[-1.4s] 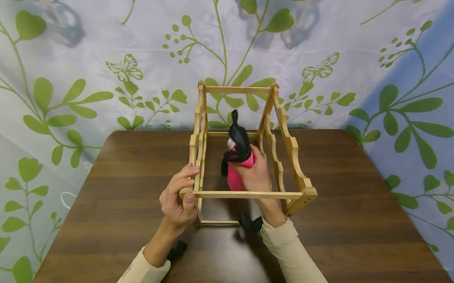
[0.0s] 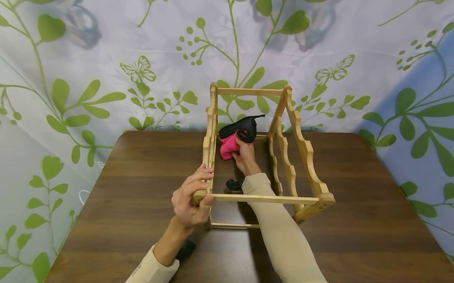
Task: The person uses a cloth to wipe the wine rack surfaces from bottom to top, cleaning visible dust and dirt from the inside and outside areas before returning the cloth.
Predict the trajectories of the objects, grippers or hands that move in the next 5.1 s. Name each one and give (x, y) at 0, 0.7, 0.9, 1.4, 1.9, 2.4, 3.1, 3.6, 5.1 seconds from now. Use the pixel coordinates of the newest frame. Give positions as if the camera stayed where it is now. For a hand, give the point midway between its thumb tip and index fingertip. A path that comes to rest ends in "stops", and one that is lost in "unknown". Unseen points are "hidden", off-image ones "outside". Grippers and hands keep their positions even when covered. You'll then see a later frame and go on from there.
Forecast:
pink and black cloth: (236, 137) (228, 136) (230, 136) (257, 136) (255, 113) (266, 95) (229, 94) (226, 96) (221, 100)
right hand: (240, 135) (225, 135) (232, 135) (263, 135) (260, 109) (272, 91) (228, 93) (226, 94) (221, 102)

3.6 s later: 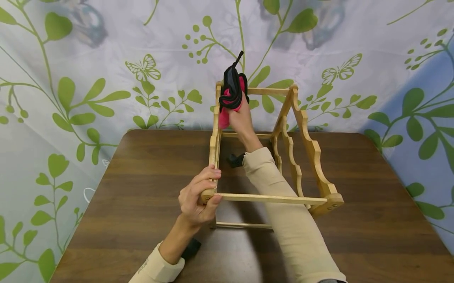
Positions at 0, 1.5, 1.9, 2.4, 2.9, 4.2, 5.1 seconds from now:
pink and black cloth: (232, 95) (227, 99) (226, 108) (226, 138) (230, 171) (230, 124) (225, 142)
left hand: (219, 191) (218, 188) (218, 188) (216, 187) (211, 186) (208, 185) (216, 186)
right hand: (231, 93) (226, 102) (224, 113) (224, 153) (228, 174) (232, 118) (222, 136)

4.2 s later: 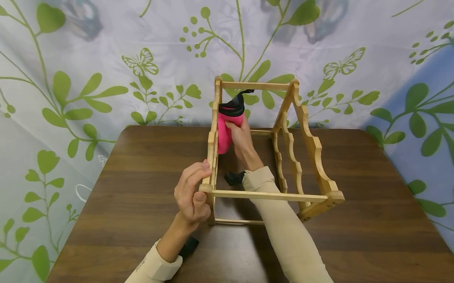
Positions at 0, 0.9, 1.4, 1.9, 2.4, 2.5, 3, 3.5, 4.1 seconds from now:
pink and black cloth: (229, 120) (224, 138) (224, 157) (224, 189) (224, 169) (226, 162) (224, 141) (227, 143) (226, 146)
right hand: (231, 115) (221, 132) (219, 154) (216, 187) (221, 163) (223, 156) (225, 136) (230, 138) (225, 145)

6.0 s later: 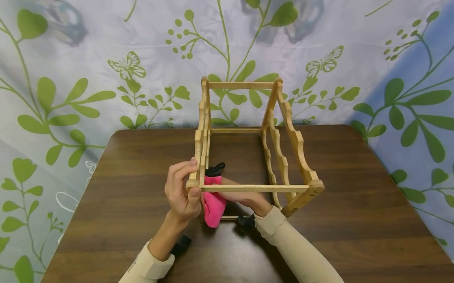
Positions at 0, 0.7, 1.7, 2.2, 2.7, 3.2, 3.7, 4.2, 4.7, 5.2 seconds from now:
pink and black cloth: (213, 194) (213, 176) (239, 215) (303, 239) (369, 197) (325, 193) (306, 193) (304, 198) (305, 203) (286, 213)
left hand: (198, 178) (198, 177) (198, 177) (198, 178) (199, 178) (202, 176) (265, 182) (273, 185) stops
right hand: (201, 188) (202, 172) (236, 212) (301, 239) (354, 195) (329, 199) (310, 192) (307, 196) (310, 203) (290, 209)

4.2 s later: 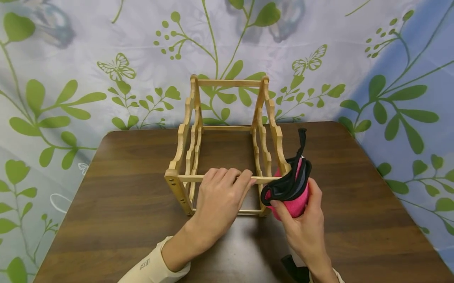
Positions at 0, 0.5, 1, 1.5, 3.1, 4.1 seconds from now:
pink and black cloth: (288, 190) (289, 195) (273, 207) (269, 215) (287, 182) (288, 163)
left hand: (256, 178) (255, 179) (254, 179) (255, 181) (246, 186) (240, 194)
right hand: (291, 189) (294, 196) (277, 203) (272, 213) (301, 189) (300, 162)

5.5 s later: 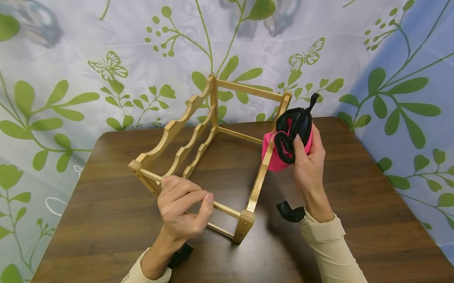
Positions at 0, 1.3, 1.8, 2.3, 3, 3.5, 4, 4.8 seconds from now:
pink and black cloth: (289, 138) (300, 139) (325, 148) (284, 156) (254, 186) (223, 218) (232, 210) (290, 171)
left hand: (211, 198) (232, 218) (211, 200) (201, 203) (198, 200) stops
right hand: (303, 126) (308, 130) (330, 140) (291, 147) (261, 176) (222, 216) (232, 205) (295, 165)

